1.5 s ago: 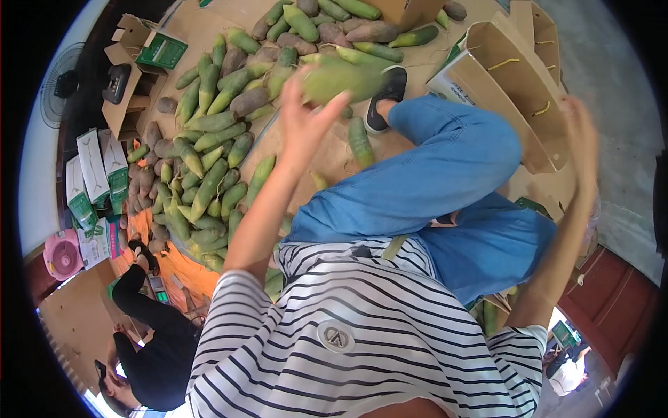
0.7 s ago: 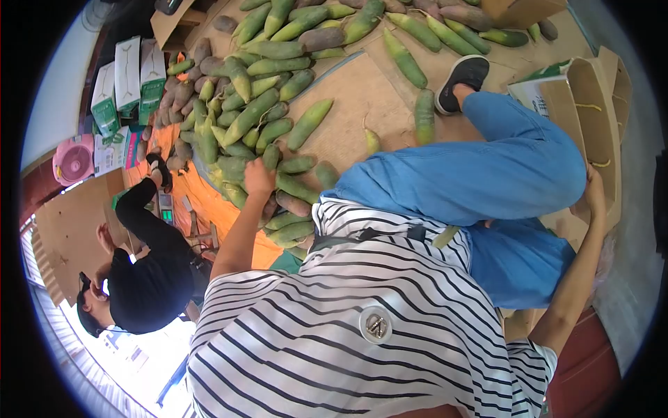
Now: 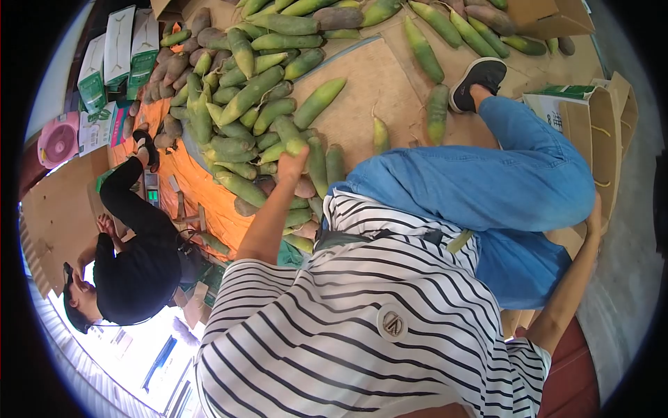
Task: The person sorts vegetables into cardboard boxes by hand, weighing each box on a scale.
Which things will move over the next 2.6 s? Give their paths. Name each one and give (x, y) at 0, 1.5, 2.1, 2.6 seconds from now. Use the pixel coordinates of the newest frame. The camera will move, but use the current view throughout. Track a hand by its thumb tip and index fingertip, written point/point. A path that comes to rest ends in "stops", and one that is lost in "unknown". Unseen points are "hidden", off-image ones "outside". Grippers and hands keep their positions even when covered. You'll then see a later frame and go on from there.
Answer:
green radish: (289, 136) (429, 82) stops
green radish: hidden (288, 145) (288, 145) (442, 36)
left hand: (305, 149)/(288, 158) (252, 141)/(252, 126) (273, 142)/(271, 125) (339, 100)/(318, 87)

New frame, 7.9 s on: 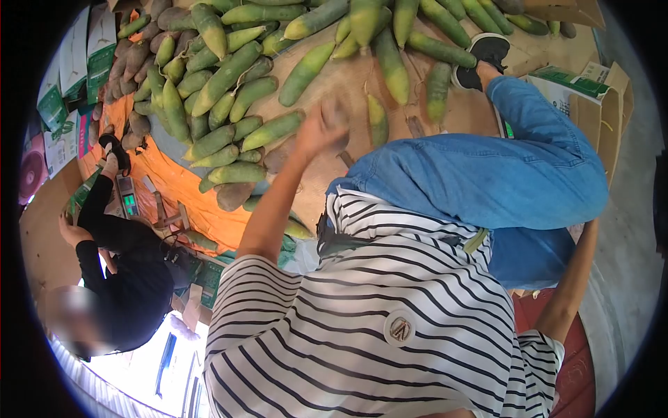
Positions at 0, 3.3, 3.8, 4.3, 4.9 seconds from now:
purple-brown radish: (334, 117) hidden outside stops
green radish: hidden (319, 122) (409, 2) stops
green radish: hidden hidden (300, 198) (358, 60) (588, 134)
left hand: (342, 126)/(324, 114) (312, 120)/(327, 127) (306, 213)/(291, 197) (375, 97)/(362, 77) (619, 130)/(610, 98)

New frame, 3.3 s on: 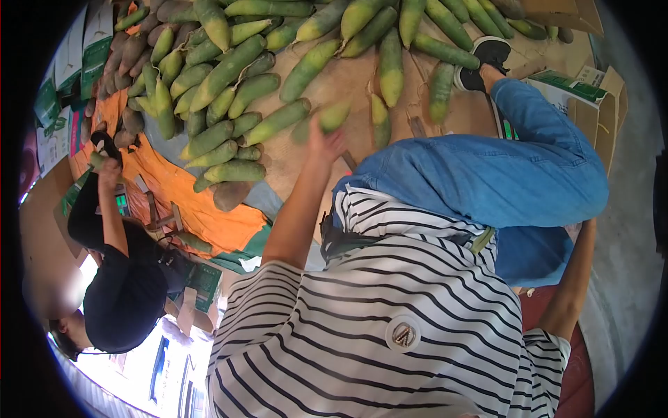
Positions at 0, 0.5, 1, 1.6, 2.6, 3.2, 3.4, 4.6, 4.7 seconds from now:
cardboard box with yellow handles: hidden hidden hidden (595, 154) (592, 158) (583, 158) (582, 163) stops
purple-brown radish: hidden outside outside outside (447, 28) (559, 125) (574, 146) stops
green radish: (322, 120) (417, 3) (417, 3) (417, 3) hidden hidden hidden hidden hidden
green radish: hidden (297, 199) (361, 60) (586, 136) hidden hidden hidden (569, 158) (569, 158)
green radish: hidden hidden hidden hidden hidden hidden hidden (605, 75) (605, 94)
left hand: (315, 117)/(330, 125) (305, 213)/(290, 198) (384, 95)/(371, 75) (618, 132)/(609, 102) (490, 56)/(473, 39) (615, 154)/(619, 141) (531, 56)/(525, 42) (619, 166)/(622, 141) (627, 181)/(639, 160)

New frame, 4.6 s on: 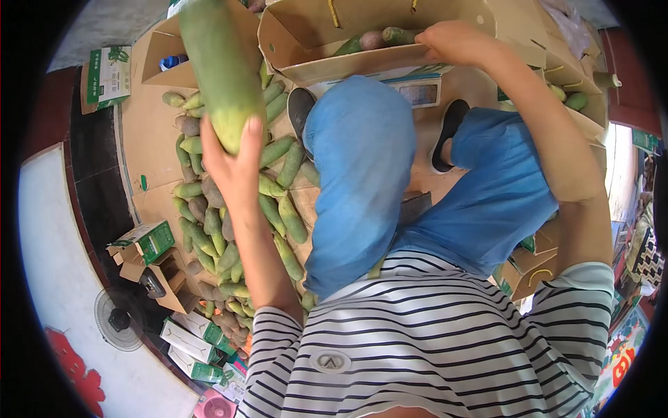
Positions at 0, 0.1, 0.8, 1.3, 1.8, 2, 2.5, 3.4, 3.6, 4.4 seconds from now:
green radish: (221, 68) (250, 47) (304, 34) (338, 30) stops
green radish: hidden hidden (252, 181) (247, 178) (274, 199) (255, 163) (401, 21) stops
left hand: (257, 117)/(235, 102) (273, 70)/(232, 48) (290, 221)/(279, 220) (274, 178)/(273, 186) (277, 208)/(286, 207) (270, 198)/(271, 192) (293, 47)/(277, 32) (287, 203)/(281, 200) (285, 182)/(278, 179) (260, 178)/(246, 174)

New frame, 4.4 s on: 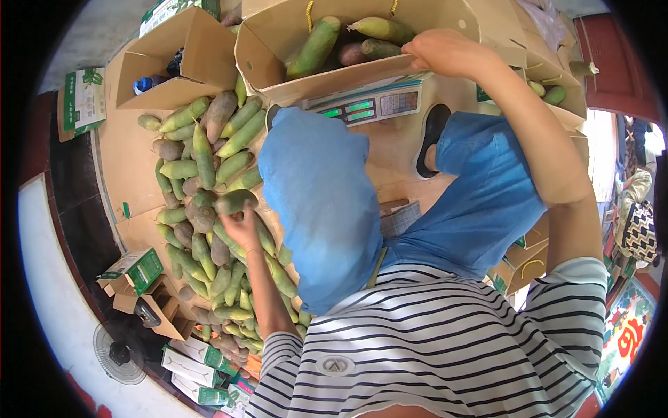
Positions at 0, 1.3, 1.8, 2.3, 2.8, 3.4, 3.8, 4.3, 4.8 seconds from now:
cardboard box with yellow handles: (350, 44) (358, 43) (359, 40) (373, 28) (384, 24) (378, 22) (376, 23) (374, 21) (355, 32)
left hand: (246, 202)/(231, 199) (359, 54)/(342, 27) (375, 62)/(368, 34) (378, 61)/(387, 43) (365, 61)/(364, 51) (376, 71)/(378, 57) (377, 75)/(379, 59) (339, 59)/(338, 30) (263, 65)/(252, 40)
right hand: (419, 66)/(417, 56) (411, 94)/(414, 77) (407, 103)/(408, 87) (408, 96)/(402, 95) (370, 87)/(360, 76) (388, 95)/(377, 86) (387, 95)/(376, 87) (398, 86)/(398, 79) (427, 124)/(425, 111)

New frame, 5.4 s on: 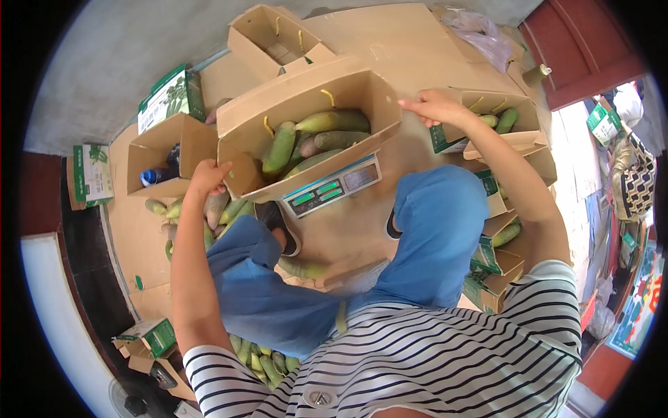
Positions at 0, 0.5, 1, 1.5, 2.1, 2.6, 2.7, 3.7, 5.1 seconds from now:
cardboard box with yellow handles: (308, 134) (316, 126) (367, 74) (461, 74) (466, 77) (466, 77) (466, 77) (466, 77) hidden
cardboard box with yellow handles: (277, 40) (277, 40) (277, 40) (277, 40) (277, 40) (278, 43) (277, 47) (308, 131) (293, 124)
left hand: (230, 163)/(224, 176) (238, 154)/(241, 158) (308, 67)/(309, 73) (417, 75)/(415, 80) (359, 193)/(349, 189) (316, 211)/(315, 200) (312, 211)/(313, 195) (316, 221)/(316, 214) (223, 260)/(209, 252)
right hand: (401, 102)/(421, 118) (404, 98)/(416, 109) (454, 42)/(452, 45) (519, 56)/(521, 59) (424, 64)/(423, 65) (282, 73)/(280, 75) (278, 77)/(278, 80) (389, 120)/(395, 107) (305, 163)/(304, 154)

